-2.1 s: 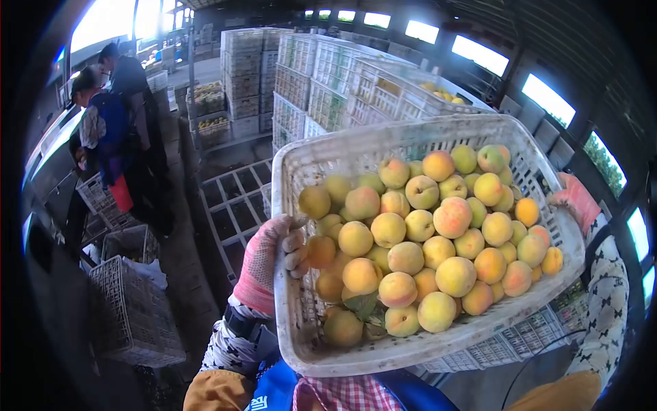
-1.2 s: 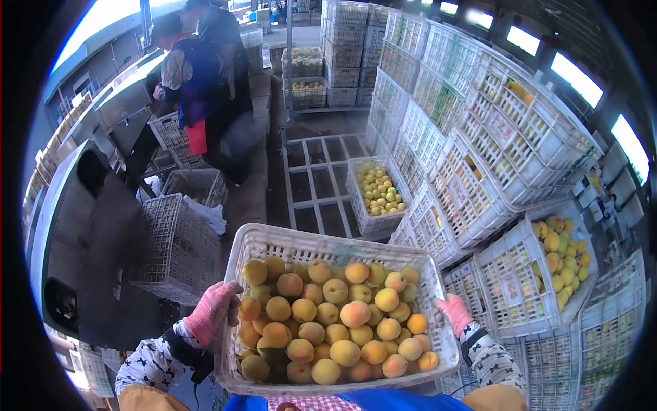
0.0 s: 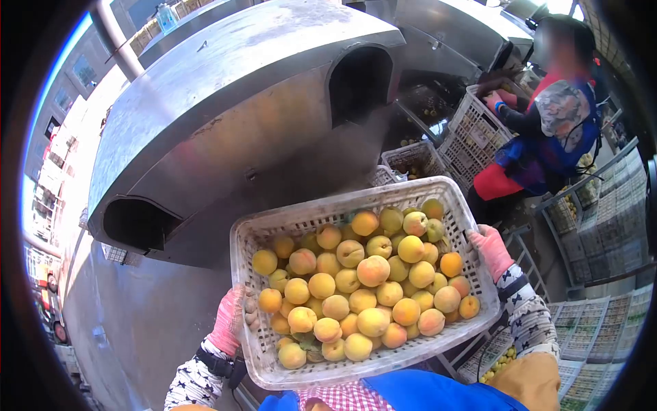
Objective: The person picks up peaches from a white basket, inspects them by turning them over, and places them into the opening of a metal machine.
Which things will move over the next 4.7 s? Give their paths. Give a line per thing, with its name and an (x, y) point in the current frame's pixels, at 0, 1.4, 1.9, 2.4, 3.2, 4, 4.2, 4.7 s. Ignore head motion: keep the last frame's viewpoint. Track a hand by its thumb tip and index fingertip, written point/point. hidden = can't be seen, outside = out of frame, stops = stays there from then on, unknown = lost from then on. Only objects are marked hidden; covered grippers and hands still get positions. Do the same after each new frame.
white plastic basket of peaches: (359, 283) (351, 222) stops
pale green peach: (415, 223) (412, 200) (388, 136) (354, 114) hidden hidden hidden hidden
yellow-orange peach: hidden hidden hidden hidden (335, 178) (327, 149) (332, 142) (358, 128)
yellow peach: hidden hidden (358, 219) (349, 215) (334, 207) (328, 178) (322, 162) (341, 164)
left hand: (240, 283)/(250, 293) (371, 225)/(371, 199) (370, 205)/(374, 208) (370, 265)/(375, 255) (320, 176)/(344, 184) (324, 153)/(331, 151) (343, 154)/(326, 135) (348, 144)/(348, 135)
right hand: (468, 231)/(465, 235) (417, 206)/(412, 184) (394, 135)/(391, 126) (350, 120)/(360, 96) (373, 172)/(376, 150) (339, 102)/(353, 88) (337, 153)/(345, 122) (365, 125)/(359, 121)

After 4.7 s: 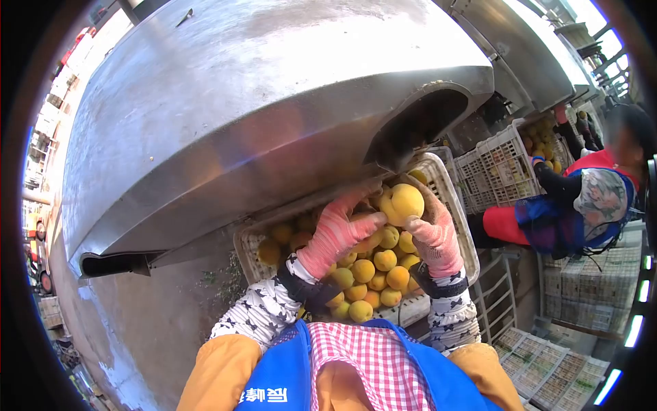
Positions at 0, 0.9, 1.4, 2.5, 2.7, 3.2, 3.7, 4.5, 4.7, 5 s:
yellow peach: (368, 236) (350, 220) (393, 148) hidden hidden hidden hidden hidden hidden hidden
yellow-green blushed peach: hidden hidden hidden (393, 212) (396, 211) (403, 158) hidden hidden hidden hidden
yellow peach: hidden hidden hidden hidden hidden hidden hidden (403, 164) (393, 151) hidden
orange peach: hidden hidden hidden hidden hidden hidden hidden (363, 220) (363, 222) (343, 217)
left hand: (382, 216)/(383, 191) (358, 227)/(346, 203) (350, 217)/(350, 198) (375, 199)/(393, 196) (373, 194)/(401, 200) (371, 197)/(383, 207) (375, 219)/(358, 188) (370, 237)/(366, 206) (369, 237)/(364, 205) (357, 231)/(345, 207)
right hand: (415, 222)/(401, 179) (386, 142)/(415, 107) (380, 156)/(409, 123) (393, 237)/(411, 187) (390, 236)/(409, 186) (391, 168)/(416, 141) (384, 198)/(398, 186) (400, 177)/(421, 140) (382, 154)/(406, 127) (406, 162)/(419, 140)

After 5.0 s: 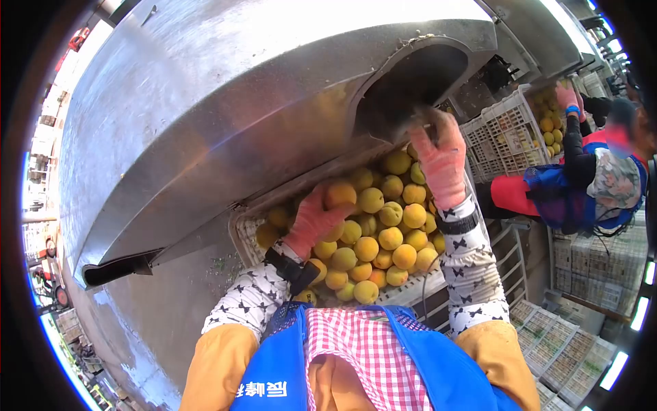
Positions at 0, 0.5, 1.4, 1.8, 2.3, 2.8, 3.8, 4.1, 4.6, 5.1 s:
orange peach: (340, 195) (329, 199) (346, 176) (372, 165) hidden hidden hidden hidden hidden hidden
yellow peach: (331, 228) (331, 240) (345, 222) (359, 223) (363, 201) (383, 181) hidden hidden hidden hidden
green creased peach: hidden hidden hidden hidden hidden hidden (390, 189) (426, 177) (397, 142) hidden
yellow peach: hidden hidden hidden hidden hidden hidden hidden (373, 236) (356, 151) (369, 160)
left hand: (355, 209)/(342, 184) (303, 190)/(343, 190) (317, 166)/(354, 167) (340, 152)/(378, 155) (333, 163)/(360, 164) (361, 162)/(384, 155) (367, 265)/(359, 238) (378, 257)/(365, 236) (337, 147)/(367, 143) (362, 181)/(376, 147)
right hand: (402, 132)/(416, 106) (364, 229)/(358, 180) (373, 111)/(386, 84) (370, 191)/(385, 135) (369, 106)/(391, 75) (373, 205)/(399, 154) (393, 204)/(395, 173) (449, 191)/(422, 155) (390, 161)/(409, 114) (369, 181)/(381, 135)

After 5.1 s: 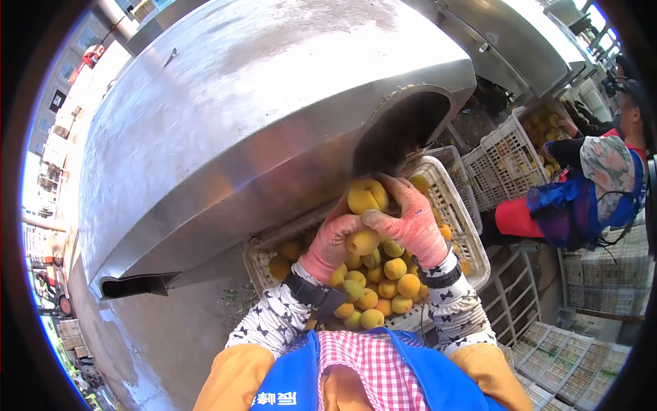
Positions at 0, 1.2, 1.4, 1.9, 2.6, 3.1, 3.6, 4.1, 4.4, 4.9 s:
yellow-green peach: hidden (390, 246) (392, 242) (386, 158) hidden hidden hidden hidden hidden hidden
red-blushed yellow peach: hidden hidden hidden hidden (413, 227) (398, 242) (391, 206) (381, 159) hidden hidden
green peach: hidden hidden hidden hidden hidden (359, 238) (345, 215) (336, 218) (325, 216) (339, 222)
golden peach: hidden hidden hidden hidden hidden (361, 267) (353, 241) (346, 246) (340, 246) (349, 250)
yellow-orange peach: hidden hidden hidden hidden hidden (376, 227) (358, 197) (359, 210) (356, 211) (375, 209)
left hand: (360, 216)/(374, 186) (342, 304)/(352, 270) (358, 304)/(366, 275) (352, 308)/(352, 282) (349, 288)/(343, 267) (341, 228)/(373, 223) (329, 221)/(352, 197) (316, 213)/(348, 205) (292, 210)/(342, 202) (307, 215)/(353, 202)
right hand: (368, 216)/(378, 175) (401, 211)/(401, 195) (395, 255)/(395, 234) (373, 172)/(397, 137) (411, 252)/(418, 232) (402, 256)/(401, 216) (389, 227)/(401, 180) (374, 169)/(391, 133) (372, 157)/(378, 130) (377, 228)/(389, 184)

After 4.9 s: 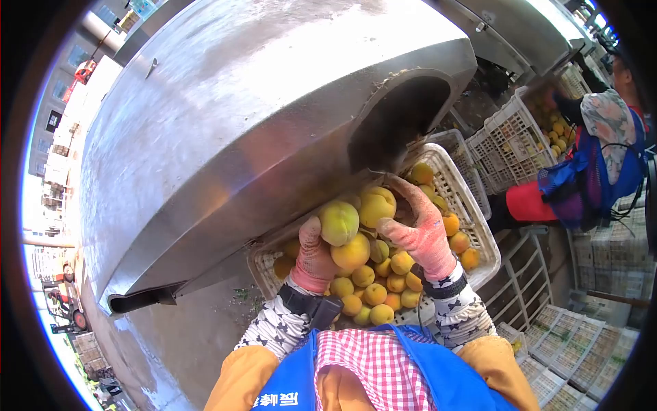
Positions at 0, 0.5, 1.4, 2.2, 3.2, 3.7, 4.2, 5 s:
green peach: (338, 223) (348, 201) hidden hidden hidden hidden hidden hidden
golden peach: (350, 252) (359, 235) (362, 225) (379, 194) hidden hidden hidden hidden
yellow creased peach: hidden hidden hidden hidden (416, 217) (378, 154) hidden hidden
yellow-green peach: hidden hidden hidden hidden hidden hidden (419, 198) (396, 162)
greenish yellow peach: hidden hidden hidden hidden hidden hidden (383, 229) (374, 276)
left hand: (303, 218)/(352, 200) (326, 201)/(354, 191) (373, 221)/(367, 197) (380, 208)/(384, 192) (379, 231)/(380, 207) (382, 227)/(378, 204) (384, 239)/(383, 209) (377, 294)/(381, 268)
right hand: (378, 227)/(389, 178) (366, 141)/(379, 110) (365, 150)/(384, 116) (378, 216)/(394, 169) (412, 231)/(421, 197) (370, 159)/(389, 125) (424, 204)/(426, 179) (407, 148)/(402, 140)

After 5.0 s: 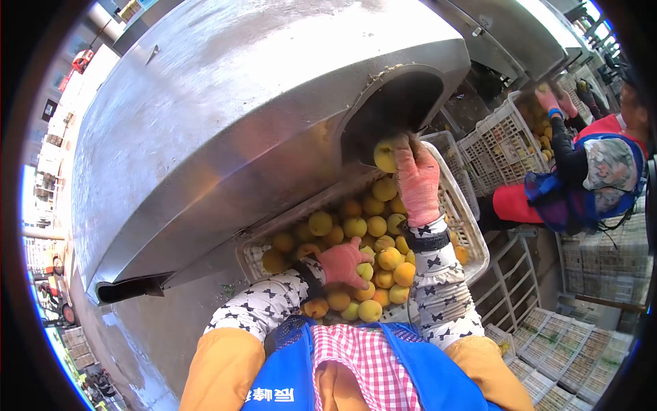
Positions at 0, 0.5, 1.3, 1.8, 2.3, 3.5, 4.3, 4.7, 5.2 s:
yellow-green peach: (388, 156) (375, 145) hidden hidden hidden hidden hidden hidden hidden
yellow-green peach: hidden hidden (369, 214) (374, 142) hidden hidden hidden hidden hidden
greenish yellow peach: (362, 271) (360, 265) (328, 225) (332, 210) (363, 178) hidden hidden hidden hidden
pink-blushed peach: hidden hidden (330, 264) (335, 247) (355, 243) hidden hidden hidden hidden
golden creased peach: hidden hidden hidden hidden hidden hidden (394, 193) (376, 150) hidden
left hand: (365, 289)/(369, 263) (365, 281)/(364, 257) (287, 211)/(340, 213) (305, 197)/(339, 196) (336, 185)/(359, 180) (341, 228)/(336, 210) (358, 242)/(354, 222) (359, 244)/(353, 224) (363, 237)/(350, 224)
right hand: (400, 143)/(394, 136) (357, 153)/(390, 125) (382, 226)/(372, 190) (361, 149)/(384, 119) (350, 202)/(365, 160) (361, 126)/(377, 98) (395, 218)/(395, 167) (371, 164)/(384, 120) (391, 185)/(406, 168)

